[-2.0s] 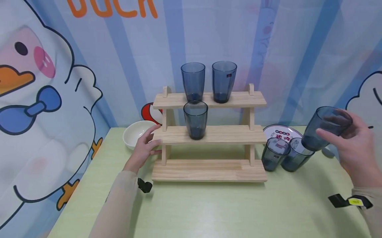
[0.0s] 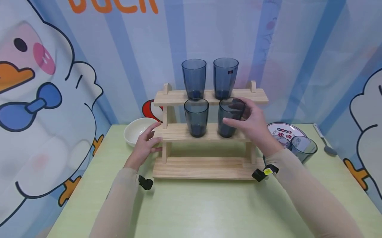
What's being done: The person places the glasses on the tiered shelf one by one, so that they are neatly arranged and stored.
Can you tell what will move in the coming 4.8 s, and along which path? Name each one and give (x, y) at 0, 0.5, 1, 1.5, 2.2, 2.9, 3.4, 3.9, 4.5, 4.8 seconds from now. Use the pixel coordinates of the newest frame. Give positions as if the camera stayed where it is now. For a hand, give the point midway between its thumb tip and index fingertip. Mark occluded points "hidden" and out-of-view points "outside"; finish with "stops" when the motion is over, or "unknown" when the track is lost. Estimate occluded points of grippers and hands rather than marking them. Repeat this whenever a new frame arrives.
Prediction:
right hand: (226, 109) (223, 108) (222, 107) (225, 109) (254, 110) (284, 121) (295, 133) (293, 139) (290, 141) (290, 142)

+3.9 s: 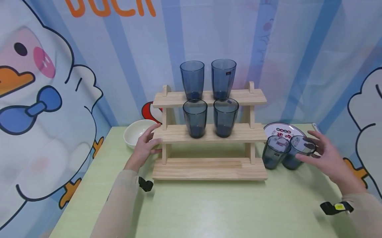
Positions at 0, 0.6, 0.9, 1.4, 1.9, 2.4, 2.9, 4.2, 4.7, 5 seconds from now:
translucent blue-gray glass: (298, 153) (299, 153) (298, 152) (298, 154) (303, 158) (309, 160) (297, 158) (227, 157) (210, 155) (204, 156)
right hand: (292, 139) (290, 141) (289, 141) (290, 143) (294, 146) (301, 147) (290, 146) (221, 147) (206, 146) (199, 148)

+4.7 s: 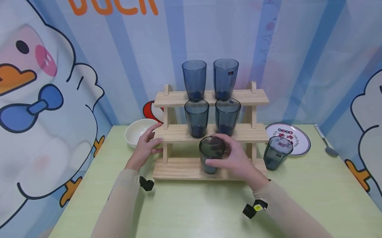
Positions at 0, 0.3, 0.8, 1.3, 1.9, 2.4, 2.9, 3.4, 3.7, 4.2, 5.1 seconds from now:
translucent blue-gray glass: (211, 155) (205, 156) (201, 157) stops
right hand: (207, 146) (200, 147) (197, 148) (195, 149) (197, 149) (213, 150) (241, 149) (268, 144) (275, 140) (273, 141) (269, 142)

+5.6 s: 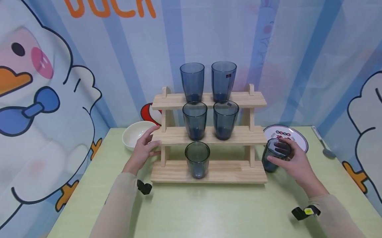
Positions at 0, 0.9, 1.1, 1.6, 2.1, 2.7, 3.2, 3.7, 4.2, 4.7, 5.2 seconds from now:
translucent blue-gray glass: (276, 155) (278, 157) (282, 157) (288, 158) (278, 159) (258, 158) (239, 157) (230, 158) stops
right hand: (268, 145) (271, 145) (274, 146) (280, 145) (268, 147) (250, 146) (232, 146) (223, 147) stops

